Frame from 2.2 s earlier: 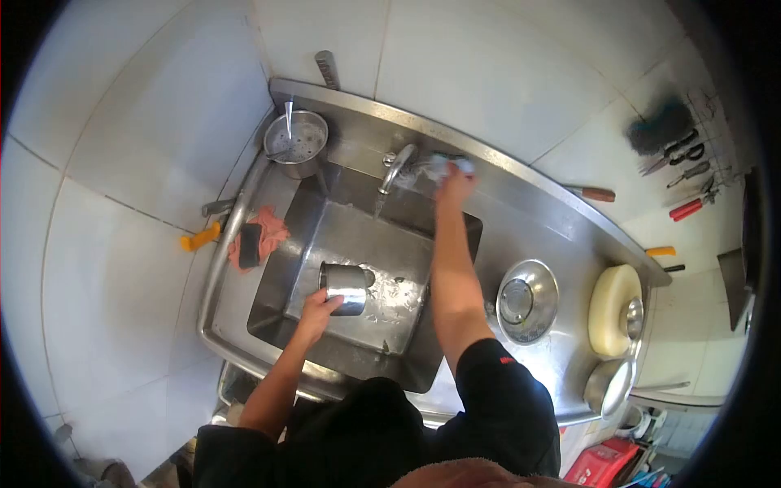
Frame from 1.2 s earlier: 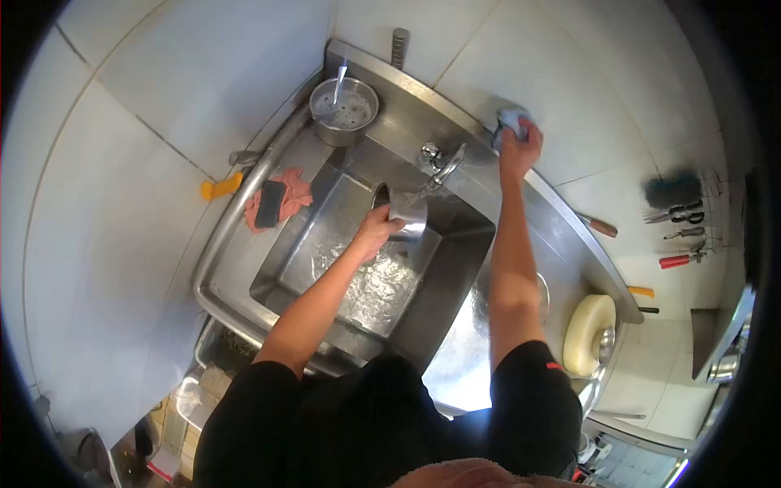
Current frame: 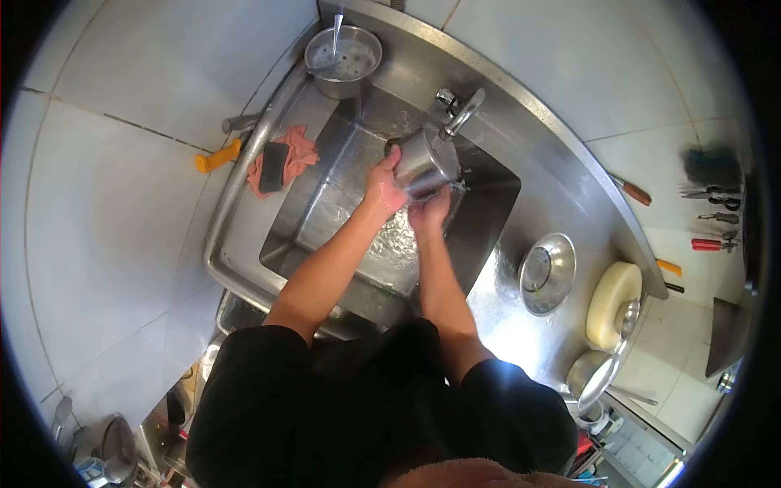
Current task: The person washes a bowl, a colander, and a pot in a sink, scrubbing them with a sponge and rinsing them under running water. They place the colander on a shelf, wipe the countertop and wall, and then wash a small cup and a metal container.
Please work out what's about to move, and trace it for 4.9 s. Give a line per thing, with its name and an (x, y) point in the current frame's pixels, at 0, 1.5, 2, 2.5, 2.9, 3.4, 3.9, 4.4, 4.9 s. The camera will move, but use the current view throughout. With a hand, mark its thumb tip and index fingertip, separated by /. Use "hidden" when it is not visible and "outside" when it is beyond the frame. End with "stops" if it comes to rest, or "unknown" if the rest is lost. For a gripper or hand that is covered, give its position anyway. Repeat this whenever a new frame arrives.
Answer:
stainless steel mug with handle: (425, 162) (380, 195) (248, 257) stops
blue and green sponge: (454, 195) (432, 175) (427, 155) (396, 147) (301, 104) (290, 125) (289, 78) (288, 90) (293, 114)
pink cloth: (292, 156) (292, 156) (292, 156) (292, 151) (294, 155) (246, 214) (246, 218) (240, 217) (244, 211)
dark rectangular scouring pad: (273, 167) (273, 167) (273, 167) (270, 154) (272, 156) (212, 202) (216, 207) (204, 210) (209, 194)
left hand: (394, 146)/(411, 147) (352, 197)/(353, 178) (228, 251)/(224, 243) (288, 180)/(271, 152) (279, 178)/(267, 159) (216, 219)/(202, 190) (219, 224)/(204, 198) (211, 228)/(195, 203) (221, 212)/(203, 185)
right hand: (441, 175)/(434, 167) (440, 167)/(432, 161) (444, 145)/(430, 142) (407, 136)/(395, 133) (301, 117)/(305, 97) (298, 135)/(296, 123) (285, 89)/(289, 77) (286, 110)/(287, 95) (297, 133)/(292, 121)

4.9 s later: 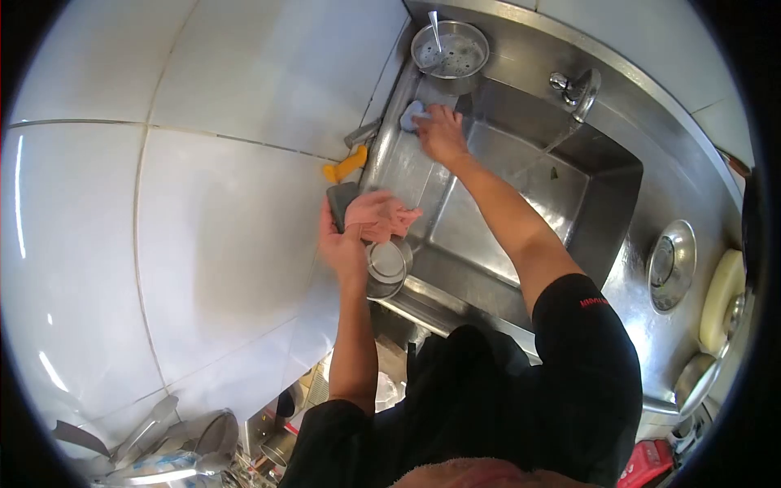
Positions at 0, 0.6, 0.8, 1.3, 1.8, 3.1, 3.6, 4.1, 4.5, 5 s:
stainless steel mug with handle: (386, 266) (386, 266) (386, 266) (386, 266) (386, 266) (374, 257) (405, 243) (407, 221) (380, 218) (375, 231)
blue and green sponge: (414, 116) (524, 224) (542, 204) (451, 184) (443, 252) (402, 284) (425, 280) (426, 259) (406, 253) (400, 265)
pink cloth: (381, 216) (433, 132) (435, 131) (424, 147) stops
dark rectangular scouring pad: (342, 203) (416, 122) (421, 131) (413, 143) (413, 143) (413, 143) (413, 143) (413, 143) (413, 143) (403, 160)
curved chrome faucet spout: (588, 94) (588, 94) (588, 94) (588, 94) (584, 89) (557, 57) (549, 54) (563, 66) stops
left hand: (358, 219)/(335, 194) (426, 141)/(408, 107) (437, 154)/(416, 118) (465, 188)/(458, 174) (449, 273)/(436, 248) (404, 295)/(394, 278) (422, 290)/(418, 274) (423, 267)/(418, 251) (407, 266)/(400, 242) (400, 275)/(394, 256)
right hand: (421, 134)/(414, 123) (526, 223)/(523, 213) (553, 203)/(544, 193) (475, 212)/(468, 185) (564, 73)/(541, 107) (543, 45)/(537, 59) (534, 39)/(531, 56) (530, 84)/(504, 90) (440, 173)/(438, 162) (407, 184)/(400, 146)

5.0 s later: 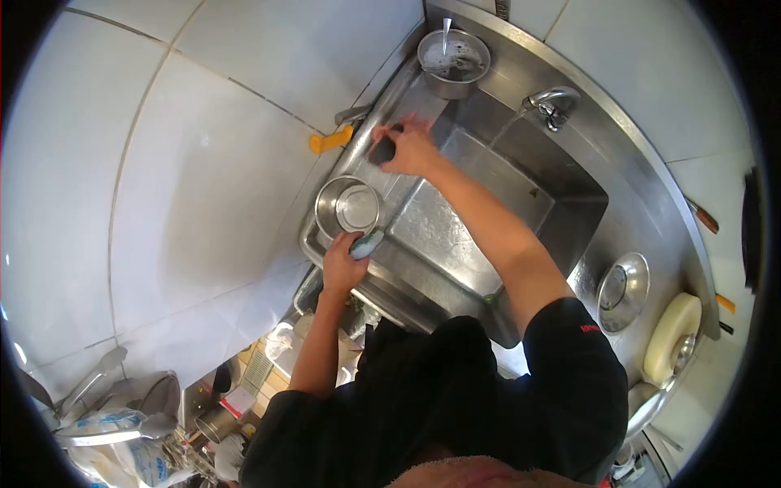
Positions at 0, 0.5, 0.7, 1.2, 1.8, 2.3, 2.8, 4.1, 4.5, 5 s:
stainless steel mug with handle: (348, 207) (341, 219) (341, 219) (326, 220) (345, 220) (344, 219) (345, 219) (346, 219) (359, 216) (482, 169)
blue and green sponge: (366, 244) (362, 252) (359, 254) (357, 205) (371, 70) (375, 60) (333, 93) (372, 65) (455, 47) (464, 61)
pink cloth: (409, 134) (384, 166) stops
dark rectangular scouring pad: (386, 146) (403, 113) (414, 103) (414, 110) stops
left hand: (364, 254)/(361, 234) (356, 266)/(356, 245) (355, 267)/(354, 241) (373, 219)/(351, 199) (366, 266)/(360, 245) (362, 255)/(360, 239) (355, 253)/(358, 237) (353, 255)/(358, 239) (371, 251)/(366, 247) (471, 205)/(467, 195)
right hand: (386, 169)/(387, 133) (415, 104)/(410, 113) (406, 113)/(413, 99) (364, 203)/(360, 191) (377, 69)/(384, 59) (381, 59)/(383, 50) (345, 88)/(345, 79) (383, 57)/(387, 49) (468, 42)/(475, 31) (530, 111)/(521, 102)

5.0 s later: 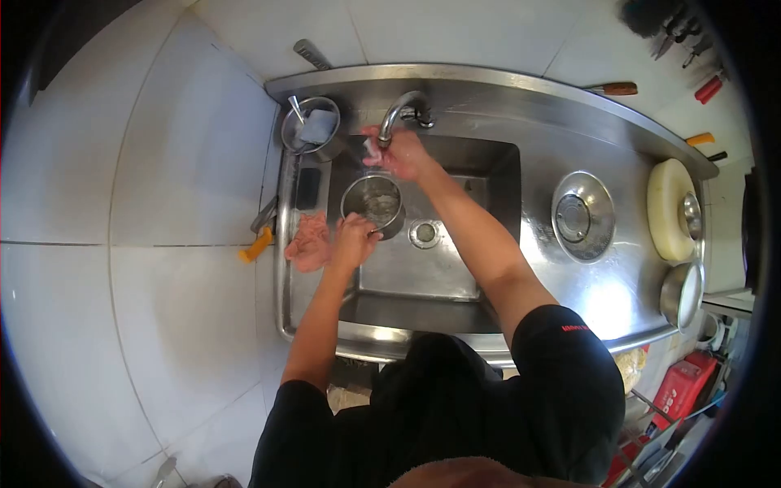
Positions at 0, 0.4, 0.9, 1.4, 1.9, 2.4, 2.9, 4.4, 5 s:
stainless steel mug with handle: (372, 205) (373, 206) (357, 202) (394, 192) (398, 190) (385, 186) (391, 182) (431, 209) (450, 101)
blue and green sponge: (317, 126) (317, 126) (316, 127) (510, 107) (473, 86) (466, 108) (543, 56) (316, 124) (316, 124)
left hand: (380, 238)/(374, 232) (383, 234)/(377, 228) (387, 226)/(388, 217) (400, 221)/(396, 217) (405, 220)/(399, 215) (393, 217)/(388, 214) (402, 214)/(396, 211) (429, 241)/(425, 234) (392, 135)/(394, 133)
right hand: (376, 135)/(368, 132) (389, 182)/(383, 175) (302, 130)/(314, 113) (498, 120)/(515, 99) (477, 102)/(477, 87) (462, 111)/(466, 106) (536, 69)/(531, 52) (445, 246)/(448, 236) (460, 111)/(474, 106)

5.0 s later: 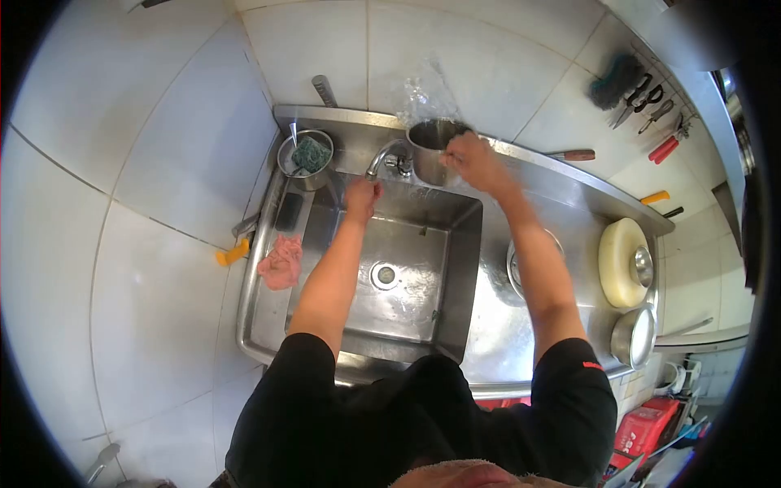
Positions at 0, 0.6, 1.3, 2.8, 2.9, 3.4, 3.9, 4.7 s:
stainless steel mug with handle: (437, 150) (379, 216) (444, 205) (362, 227) (366, 226) (361, 215) (474, 225) (583, 199)
left hand: (376, 176)/(378, 175) (376, 191)/(376, 190) (384, 183)/(384, 189) (349, 232)/(342, 227) (356, 233)/(346, 224) (343, 215)/(339, 216) (301, 274)/(293, 252) (457, 249)/(456, 245)
right hand: (442, 160)/(453, 158) (368, 226)/(375, 224) (451, 193)/(455, 196) (352, 175)/(351, 180) (353, 162)/(348, 169) (375, 243)/(374, 234) (480, 257)/(485, 249) (586, 215)/(589, 213)

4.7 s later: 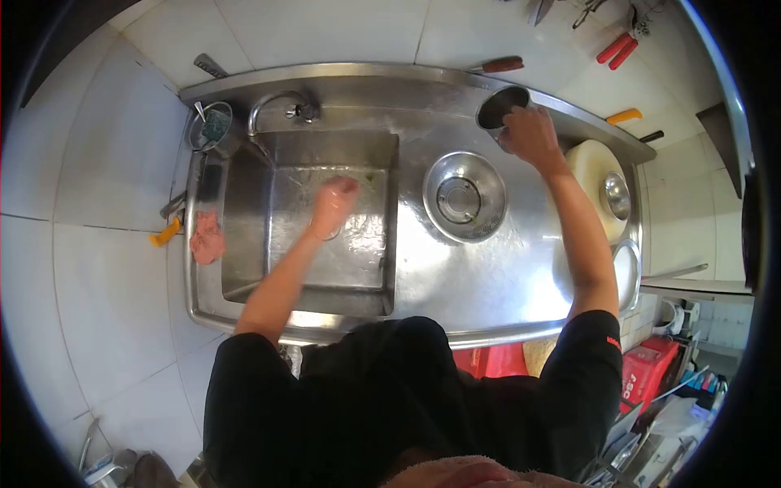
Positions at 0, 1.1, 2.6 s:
stainless steel mug with handle: (503, 112) (486, 230) (502, 300)
shallow steel colander bowl: (464, 196) (272, 181) hidden
left hand: (355, 189)/(354, 185) (307, 204)/(305, 197) unknown
right hand: (509, 131)/(514, 129) (473, 260)/(480, 258) (530, 321)/(516, 309)

